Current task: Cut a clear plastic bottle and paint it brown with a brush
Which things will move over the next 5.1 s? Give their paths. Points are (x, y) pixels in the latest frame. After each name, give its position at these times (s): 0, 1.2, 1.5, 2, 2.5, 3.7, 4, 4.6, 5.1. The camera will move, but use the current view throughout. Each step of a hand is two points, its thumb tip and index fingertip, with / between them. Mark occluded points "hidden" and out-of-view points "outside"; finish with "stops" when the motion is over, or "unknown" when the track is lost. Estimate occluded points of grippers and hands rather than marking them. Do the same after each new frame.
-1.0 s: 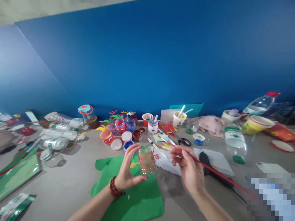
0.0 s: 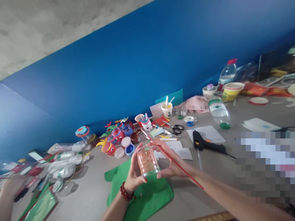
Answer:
clear plastic bottle section with brown paint: (148, 161) (149, 162) (145, 159) (144, 158) (145, 159) (143, 160) stops
long red paintbrush: (172, 160) (165, 160) (179, 147) (176, 148) (176, 151) (181, 144) (180, 141) (182, 147) (179, 143)
left hand: (144, 181)/(140, 149) (154, 177)/(143, 150) (152, 171)/(139, 148) (152, 169)/(139, 147) (153, 172)/(140, 148) (151, 173)/(137, 149) stops
right hand: (159, 180)/(153, 143) (157, 175)/(148, 145) (166, 142)/(158, 144) (165, 149)/(162, 153) (164, 153)/(160, 157) (168, 146)/(165, 148) (169, 144)/(166, 145) (165, 151)/(162, 154) (166, 148)/(163, 149)

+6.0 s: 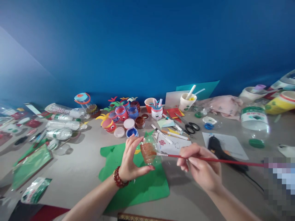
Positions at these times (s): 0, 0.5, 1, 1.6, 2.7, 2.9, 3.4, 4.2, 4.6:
clear plastic bottle section with brown paint: (149, 152) (148, 151) (148, 151) (148, 152) (148, 152) (149, 152) (149, 151) (154, 165) (154, 174)
long red paintbrush: (218, 160) (220, 158) (220, 156) (221, 157) (218, 157) (216, 161) (217, 160) (223, 147) (168, 110)
left hand: (155, 170)/(143, 139) (154, 168)/(142, 138) (153, 169)/(141, 138) (154, 170)/(142, 138) (153, 170)/(142, 139) (154, 169)/(143, 139) (154, 169)/(143, 139) (159, 187)/(151, 149) (158, 200)/(151, 158)
right hand: (188, 156)/(186, 157) (192, 155)/(189, 157) (193, 155)/(190, 156) (193, 156)/(190, 157) (191, 157)/(189, 159) (188, 160)/(186, 162) (189, 159)/(187, 161) (191, 140)/(190, 141) (152, 117)/(152, 120)

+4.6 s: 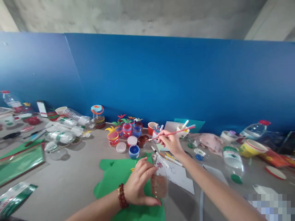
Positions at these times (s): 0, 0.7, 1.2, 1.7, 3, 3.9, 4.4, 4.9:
clear plastic bottle section with brown paint: (159, 184) (156, 182) (156, 180) (152, 168) (155, 166) (158, 169) stops
long red paintbrush: (172, 133) (151, 127) (155, 125) (172, 125) (202, 166) (207, 167) stops
left hand: (162, 211)/(159, 168) (159, 209)/(157, 168) (159, 206)/(156, 166) (155, 189)/(147, 156) (156, 187)/(150, 153) (159, 190)/(154, 155) stops
right hand: (160, 137)/(159, 139) (146, 131)/(147, 135) (150, 129)/(151, 132) (163, 127)/(163, 128) (190, 168)/(188, 169) stops

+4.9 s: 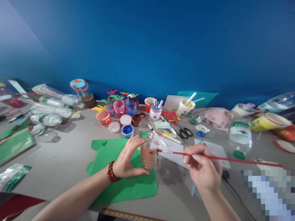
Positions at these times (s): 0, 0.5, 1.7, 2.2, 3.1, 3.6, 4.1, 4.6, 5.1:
clear plastic bottle section with brown paint: (149, 156) (150, 156) (150, 156) (149, 155) (149, 153) (148, 152) stops
long red paintbrush: (216, 158) (217, 156) (215, 163) (213, 163) (218, 166) stops
left hand: (150, 176)/(145, 142) (150, 178)/(145, 142) (150, 177)/(146, 141) (150, 177)/(145, 140) (150, 173)/(144, 140) (149, 172)/(142, 138) stops
right hand: (192, 155)/(189, 156) (194, 154)/(191, 155) (189, 159)/(187, 160) (188, 158)/(186, 160) (192, 157)/(190, 160) (193, 158)/(190, 159) (192, 159)/(190, 161) (193, 160)/(190, 161) (191, 160)/(189, 163)

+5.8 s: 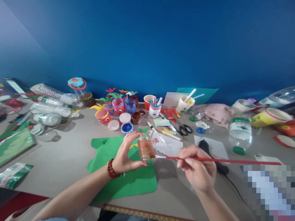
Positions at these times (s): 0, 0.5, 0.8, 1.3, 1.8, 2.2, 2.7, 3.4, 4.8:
long red paintbrush: (216, 160) (211, 156) (214, 157) (211, 156) (221, 158) (215, 156) (214, 154) (207, 153) (210, 153)
right hand: (186, 157)/(184, 159) (188, 154)/(186, 157) (192, 155)/(190, 157) (190, 154)/(188, 156) (193, 156)/(191, 157) (190, 155)/(188, 156) (191, 153)/(189, 154) (190, 152)/(187, 153) (190, 149)/(187, 150)

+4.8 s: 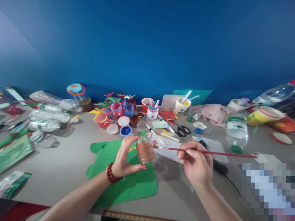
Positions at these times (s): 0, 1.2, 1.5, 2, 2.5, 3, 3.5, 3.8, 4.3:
clear plastic bottle section with brown paint: (146, 151) (145, 150) (147, 153) (152, 161) (152, 160) (146, 154) (148, 157) stops
long red paintbrush: (205, 152) (197, 162) (177, 166) (179, 172) (171, 171) (205, 166) (199, 169) (200, 168) (202, 165)
left hand: (147, 169)/(139, 138) (144, 169)/(136, 137) (142, 177)/(138, 139) (145, 184)/(142, 141) (150, 182)/(148, 144) (148, 172)/(144, 141) (150, 176)/(147, 143) stops
right hand: (186, 149)/(184, 151) (180, 151)/(173, 140) (162, 183)/(162, 137) (157, 181)/(160, 142) (154, 177)/(155, 143) (190, 158)/(184, 159) (180, 162)/(175, 165) (178, 161)/(174, 164) (181, 158)/(178, 161)

